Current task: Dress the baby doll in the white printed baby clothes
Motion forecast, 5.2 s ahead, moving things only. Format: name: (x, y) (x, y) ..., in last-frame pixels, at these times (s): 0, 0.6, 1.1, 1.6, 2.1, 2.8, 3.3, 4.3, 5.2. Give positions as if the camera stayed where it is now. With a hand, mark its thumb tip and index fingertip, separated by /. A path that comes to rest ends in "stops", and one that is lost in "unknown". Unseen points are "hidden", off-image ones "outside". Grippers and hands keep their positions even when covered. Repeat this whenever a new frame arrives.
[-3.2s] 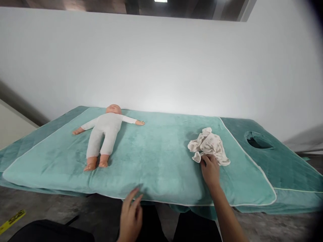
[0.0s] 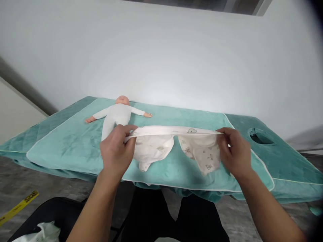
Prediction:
white printed baby shirt: (176, 140) (160, 140) (173, 167) (175, 153) (174, 149) (171, 136) (170, 133) (168, 135) (167, 137)
left hand: (130, 133)/(135, 129) (215, 137)/(217, 136) (166, 149)/(167, 148) (151, 135)/(154, 132) (142, 128)/(142, 126) (152, 119)/(152, 114) (151, 143)/(154, 136) unknown
right hand: (219, 137)/(215, 135) (165, 179)/(160, 177) unknown

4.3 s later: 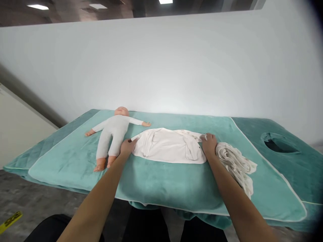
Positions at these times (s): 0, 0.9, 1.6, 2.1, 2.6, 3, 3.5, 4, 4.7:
baby doll: (116, 128) (116, 128) (116, 128) (116, 128) (116, 128) (116, 128) (116, 128) (116, 128) (111, 133)
white printed baby shirt: (169, 145) (168, 146) (170, 146) (166, 145) (166, 146) (166, 146) (158, 147) stops
right hand: (204, 138)/(205, 135) (207, 130)/(209, 130) (200, 141)/(200, 138) (175, 142)/(176, 138) (173, 133)/(174, 132) (161, 147)/(163, 140) (152, 158)/(150, 152) (131, 118)/(137, 114) unknown

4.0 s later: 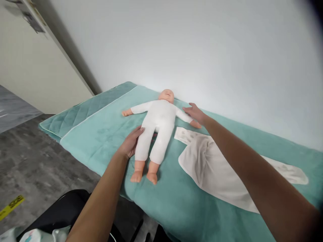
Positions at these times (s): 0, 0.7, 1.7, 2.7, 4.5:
baby doll: (158, 120) (161, 124) hidden (252, 168) (249, 171)
white printed baby shirt: (225, 168) (225, 168) (225, 168) (212, 162) (219, 163)
left hand: (146, 129)/(149, 124) (147, 131)/(149, 122) (227, 158)/(222, 150) (205, 128)/(197, 129) (249, 158)/(238, 154)

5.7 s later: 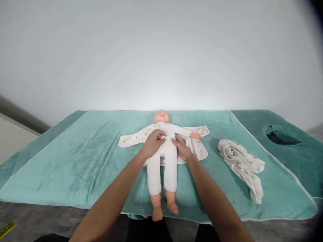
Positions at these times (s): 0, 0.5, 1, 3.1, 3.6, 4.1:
baby doll: (165, 144) (165, 144) (165, 144) (153, 144) (150, 145) (159, 142)
white printed baby shirt: (153, 140) (156, 143) (156, 142) (175, 149) (175, 149) (181, 146)
left hand: (165, 139)/(165, 136) (158, 160)/(154, 150) (162, 163)/(163, 160) (178, 127)/(180, 124) (173, 129)/(177, 129) (188, 133)/(188, 130)
right hand: (172, 139)/(169, 133) (175, 139)/(173, 133) (175, 143)/(173, 133) (184, 135)/(183, 132) (199, 127)/(197, 131) (190, 141)/(185, 130)

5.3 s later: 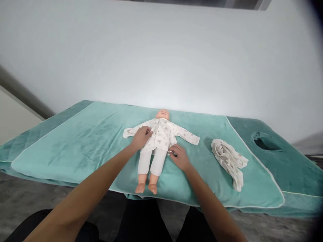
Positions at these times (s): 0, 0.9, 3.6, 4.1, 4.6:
baby doll: (157, 141) (169, 134) stops
white printed baby shirt: (160, 135) (169, 129) stops
white printed baby pants: (230, 159) (230, 159) (208, 143) (168, 172) (169, 177)
left hand: (151, 132)/(150, 133) (164, 129)/(163, 126) (146, 136)/(148, 138) (167, 172)/(164, 162) (170, 148)/(172, 150)
right hand: (171, 153)/(169, 154) (183, 129)/(182, 126) (229, 145)/(227, 143) (165, 212)/(168, 212) (175, 171)/(173, 168)

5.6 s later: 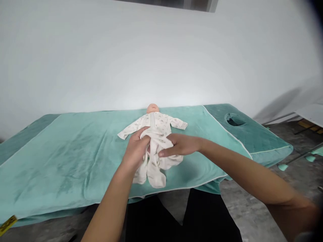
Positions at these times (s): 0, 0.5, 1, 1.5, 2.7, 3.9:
white printed baby pants: (155, 157) (158, 152) (165, 160) (164, 160) (168, 167) (169, 160)
left hand: (153, 137)/(155, 129) (157, 136)/(155, 127) (161, 143)/(162, 139) (159, 146)/(159, 139) unknown
right hand: (163, 151)/(163, 153) (162, 150)/(157, 150) (169, 154)/(163, 156) (168, 156)/(166, 166) (176, 155)/(173, 155) (177, 149)/(175, 144)

